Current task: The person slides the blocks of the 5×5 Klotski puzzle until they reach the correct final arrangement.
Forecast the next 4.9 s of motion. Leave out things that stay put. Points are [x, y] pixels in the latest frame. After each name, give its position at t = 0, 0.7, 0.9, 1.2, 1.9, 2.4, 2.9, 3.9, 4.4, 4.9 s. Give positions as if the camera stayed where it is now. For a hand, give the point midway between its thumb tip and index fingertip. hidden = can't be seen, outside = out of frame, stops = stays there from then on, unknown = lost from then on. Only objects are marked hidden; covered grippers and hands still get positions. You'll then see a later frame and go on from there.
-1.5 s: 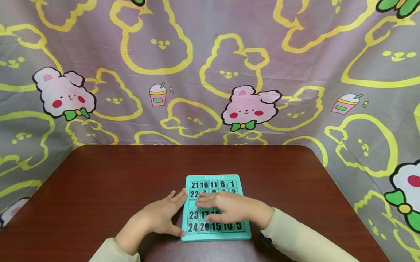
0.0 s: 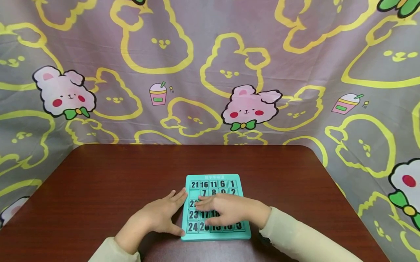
teal number 21 tile: [195, 185] [195, 184] [194, 184] [194, 185] [194, 194] stops
teal number 16 tile: [204, 184] [204, 184] [204, 184] [204, 184] [204, 184] [204, 185] [204, 185] [195, 185] stops
right hand: [199, 216] [198, 194] [197, 193] [198, 192] [198, 202] [204, 192] [207, 190] [198, 194] [200, 191] [217, 190]

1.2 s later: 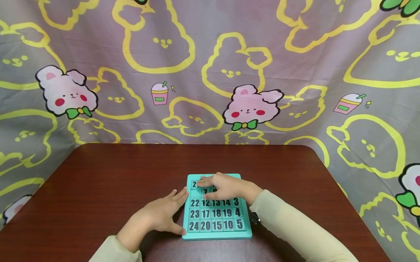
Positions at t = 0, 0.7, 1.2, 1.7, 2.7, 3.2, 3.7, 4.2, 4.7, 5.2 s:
teal number 21 tile: [196, 184] [195, 193] stops
teal number 16 tile: [205, 184] [205, 184] [205, 184] [205, 184] [196, 184] stops
teal number 11 tile: [214, 183] [214, 183] hidden hidden hidden hidden [214, 184] [211, 184] [205, 184] [205, 184]
right hand: [199, 192] [199, 201] [205, 191] [208, 189] [199, 193] [201, 191] [218, 189] [214, 192] [207, 192] [219, 189]

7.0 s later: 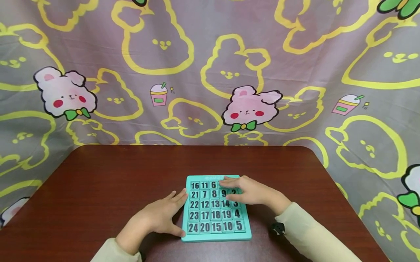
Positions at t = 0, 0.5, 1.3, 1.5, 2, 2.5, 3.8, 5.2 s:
teal number 1 tile: hidden [233, 184] [230, 185] [227, 185] [223, 185] stops
right hand: [222, 191] [238, 189] [232, 191] [229, 192] [225, 192] [234, 197] [230, 192] [236, 217]

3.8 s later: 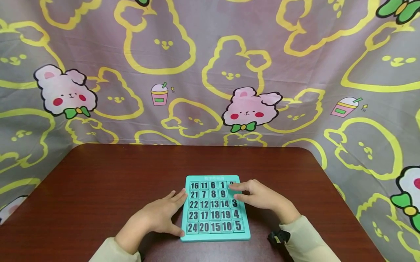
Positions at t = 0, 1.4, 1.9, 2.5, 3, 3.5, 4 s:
teal number 3 tile: [235, 204] [235, 204] [234, 202] [233, 194] stops
right hand: [230, 192] [235, 217] [234, 216] [233, 208] [238, 218] [240, 231] [239, 229]

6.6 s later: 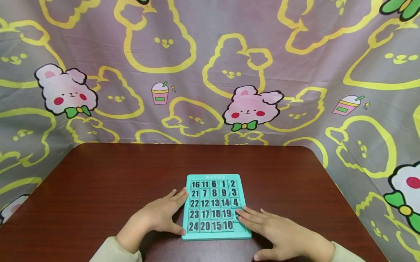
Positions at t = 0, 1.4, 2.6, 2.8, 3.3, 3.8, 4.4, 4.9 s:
teal number 15 tile: [217, 226] [217, 226] [217, 226] [217, 226] [226, 226] hidden hidden hidden
right hand: [244, 238] [235, 246] unknown

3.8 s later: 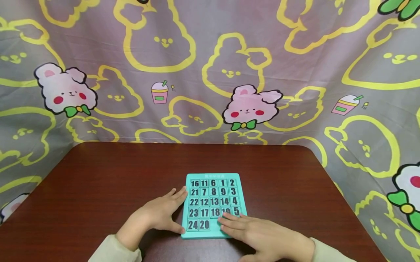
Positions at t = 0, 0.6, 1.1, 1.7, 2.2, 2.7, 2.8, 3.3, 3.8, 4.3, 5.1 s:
teal number 24 tile: [193, 225] [193, 225] [193, 225] [193, 225] [193, 225] [194, 225] [195, 224] [204, 224] [205, 225] [205, 225] hidden
teal number 20 tile: [204, 225] [204, 225] [210, 224] [215, 225] hidden hidden hidden hidden hidden hidden hidden
right hand: [226, 245] [211, 243] [217, 244] [218, 242] [204, 242] unknown

